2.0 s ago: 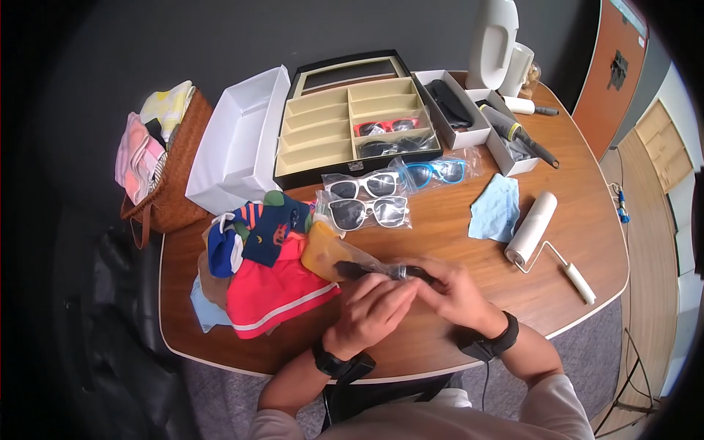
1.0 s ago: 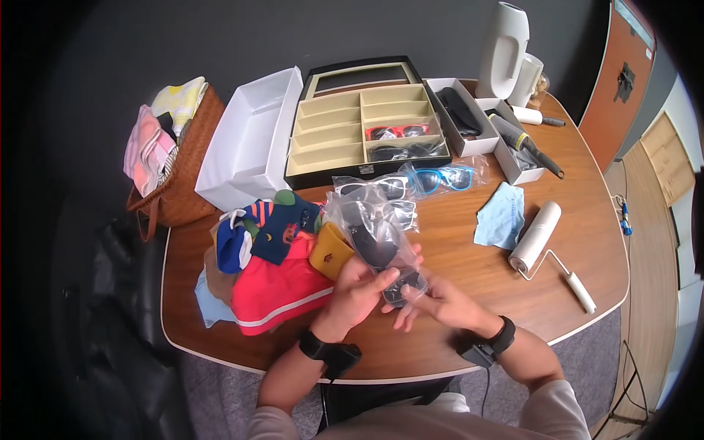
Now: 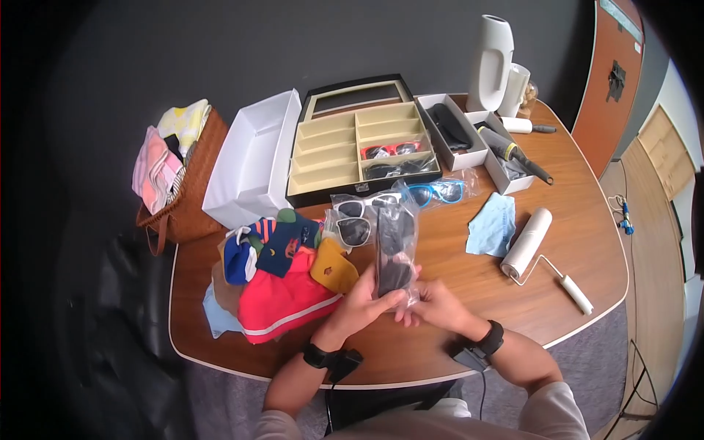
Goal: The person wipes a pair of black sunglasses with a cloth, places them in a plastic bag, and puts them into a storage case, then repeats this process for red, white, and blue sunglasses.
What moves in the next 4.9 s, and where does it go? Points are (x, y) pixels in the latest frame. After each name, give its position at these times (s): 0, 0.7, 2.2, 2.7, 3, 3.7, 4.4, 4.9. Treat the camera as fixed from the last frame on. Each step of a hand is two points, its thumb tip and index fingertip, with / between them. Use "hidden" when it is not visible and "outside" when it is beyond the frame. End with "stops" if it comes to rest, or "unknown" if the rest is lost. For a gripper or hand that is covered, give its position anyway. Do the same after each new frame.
black sunglasses in clear plastic bag: (395, 249) (322, 165) (329, 179) stops
white sunglasses: (365, 230) (365, 230) (365, 230) (384, 227) (397, 240) (381, 251) (403, 249) (400, 246)
clear plastic bag: (363, 231) (363, 231) (363, 231) (385, 228) (401, 245) (384, 255) (399, 250) (392, 248)
left hand: (401, 291)/(401, 259) (299, 182)/(313, 157) (356, 198)/(350, 188) (382, 235)/(393, 210) (399, 249)/(400, 209) (347, 234)/(368, 226) stops
right hand: (398, 298)/(398, 308) (407, 278)/(408, 288) (409, 280)/(411, 286) (411, 273)/(414, 281) (424, 258)/(425, 250) (425, 253)/(426, 248) (452, 230)/(454, 228) (442, 240)/(440, 234)

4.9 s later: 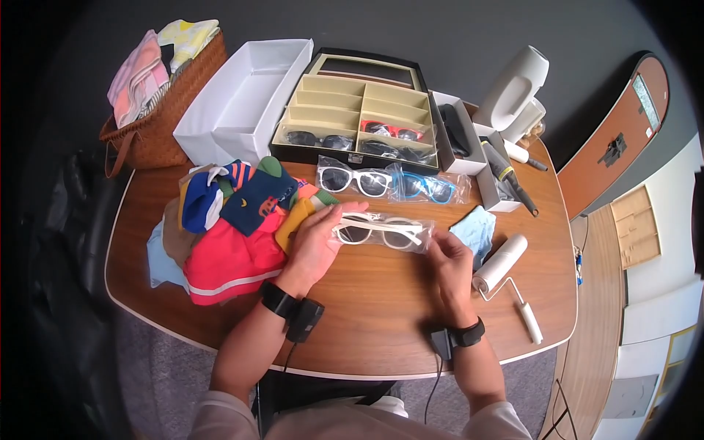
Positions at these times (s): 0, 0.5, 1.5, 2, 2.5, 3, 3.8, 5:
white sunglasses: (377, 231) (391, 231) (400, 239) (393, 251) (400, 248) (418, 260) (392, 285) (377, 281)
clear plastic bag: (381, 232) (378, 230) (388, 226) (362, 228) stops
light blue cleaning cloth: (475, 230) (475, 230) (475, 230) (475, 230) (475, 230) (475, 230) (475, 230) (400, 245)
left hand: (337, 208)/(358, 205) (327, 201)/(347, 199) (368, 239)/(370, 224) (371, 233)/(369, 237) (362, 228)/(376, 228) (374, 254)/(383, 267) (405, 284)/(415, 262) (385, 278)/(402, 252)
right hand: (428, 238)/(426, 231) (430, 240)/(431, 237) (429, 245)/(433, 228) (420, 251)/(429, 242) (433, 244)/(441, 235) (455, 232)/(451, 227) (415, 245)/(408, 240) (392, 274)/(394, 260)

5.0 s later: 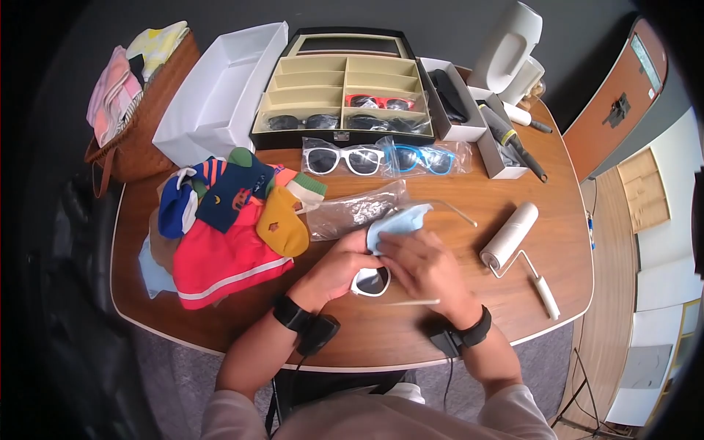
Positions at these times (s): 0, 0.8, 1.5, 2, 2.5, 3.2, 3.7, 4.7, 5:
white sunglasses: (375, 267) (375, 264) (374, 258) (376, 259) (378, 255) (379, 250) (377, 259) (378, 254) (380, 253)
light blue cleaning cloth: (396, 225) (393, 224) (395, 227) (395, 227) (401, 227) (406, 226) (404, 224) (415, 223) (419, 222)
left hand: (384, 264)/(400, 232) (386, 259)/(397, 224) (386, 262)/(400, 223) (389, 259)/(398, 225) (389, 262)/(401, 227) (385, 259)/(398, 221) stops
right hand: (390, 259)/(391, 243) (379, 287)/(390, 225) (389, 264)/(392, 237) (388, 258)/(397, 217) (395, 258)/(402, 231) (394, 261)/(400, 237) (388, 258)/(398, 217) (386, 273)/(392, 232) (393, 256)/(401, 219)

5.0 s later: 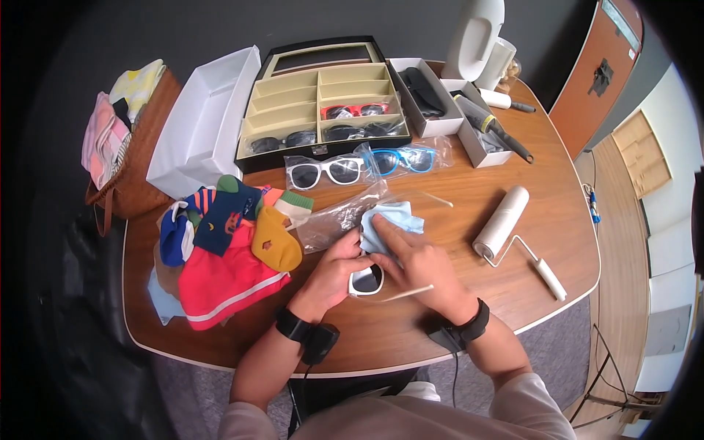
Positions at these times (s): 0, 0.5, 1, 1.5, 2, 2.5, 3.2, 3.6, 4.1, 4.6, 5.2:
white sunglasses: (368, 257) (363, 247) (350, 234) (347, 231) (340, 231) (359, 227) (351, 214) (363, 215) (369, 220) (369, 228) (364, 229)
light blue cleaning cloth: (391, 223) (388, 222) (392, 272) (376, 254) (399, 224) (388, 237) (382, 223) (389, 238) (389, 251) (388, 234) (384, 244)
left hand: (375, 258)/(383, 224) (369, 255)/(378, 220) (357, 238)/(361, 199) (355, 236)/(355, 195) (344, 237)/(347, 201) (369, 242)/(374, 211) (362, 233)/(362, 235) (368, 239)/(371, 238) (375, 239)/(374, 233) (373, 246)/(375, 235) (367, 241)/(367, 241)
right hand: (379, 258)/(382, 222) (389, 266)/(377, 237) (392, 239)/(395, 238) (377, 257)/(374, 263) (406, 231)/(396, 223) (387, 238)/(391, 229) (391, 231)/(384, 223) (396, 224)/(395, 220) (387, 241)/(382, 226) (383, 242)/(388, 235) (380, 249)/(378, 240)

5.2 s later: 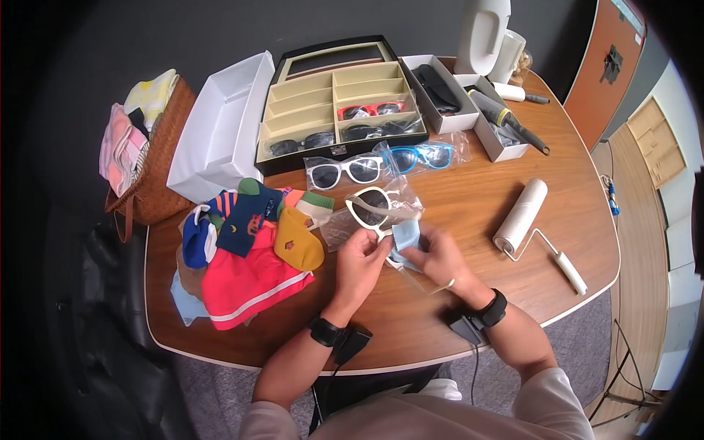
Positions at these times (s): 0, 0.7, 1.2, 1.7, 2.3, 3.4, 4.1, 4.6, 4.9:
white sunglasses: (385, 227) (382, 223) (384, 226) (378, 224) (410, 209) (423, 222) (419, 217) (418, 214) (427, 219)
light blue cleaning cloth: (405, 241) (407, 238) (411, 235) (408, 236) (443, 219) (470, 204) (463, 206) (452, 199) (463, 205)
left hand: (389, 238)/(388, 238) (391, 245)/(389, 229) (390, 239)/(389, 242) (389, 245)/(386, 237) (388, 240)/(396, 222) (398, 263)/(398, 258) (396, 255)/(395, 252) (398, 253)/(391, 254) (402, 254)/(396, 253)
right hand: (402, 246)/(399, 237) (403, 244)/(403, 230) (405, 240)/(403, 233) (405, 246)/(405, 229) (445, 220)/(442, 204) (491, 190)/(460, 184) (489, 186)/(464, 187) (479, 197)/(450, 191) (479, 190)/(455, 183)

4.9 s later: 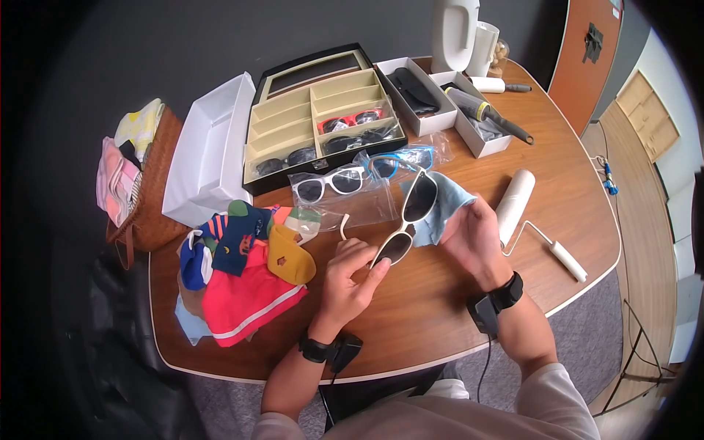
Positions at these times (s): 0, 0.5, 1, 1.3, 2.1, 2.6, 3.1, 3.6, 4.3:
white sunglasses: (407, 224) (419, 232) (421, 232) (420, 234) (380, 206) (391, 210) (386, 211) (385, 211) (409, 215)
light blue cleaning cloth: (442, 207) (440, 216) (442, 218) (439, 226) (411, 234) (401, 244) (402, 248) (400, 245) (406, 250)
left hand: (386, 261)/(379, 260) (396, 267)/(394, 259) (397, 268)/(391, 258) (396, 267)/(390, 257) (373, 252)/(366, 239) (377, 252)/(371, 229) (371, 251)/(360, 224) (372, 252)/(357, 219) (385, 262)/(379, 222)
right hand: (458, 190)/(432, 186) (429, 211)/(430, 198) (426, 218)/(430, 203) (450, 197)/(432, 206) (409, 223)/(396, 209) (431, 219)/(394, 209) (422, 223)/(382, 221) (401, 249)/(389, 222) (396, 244)/(393, 236)

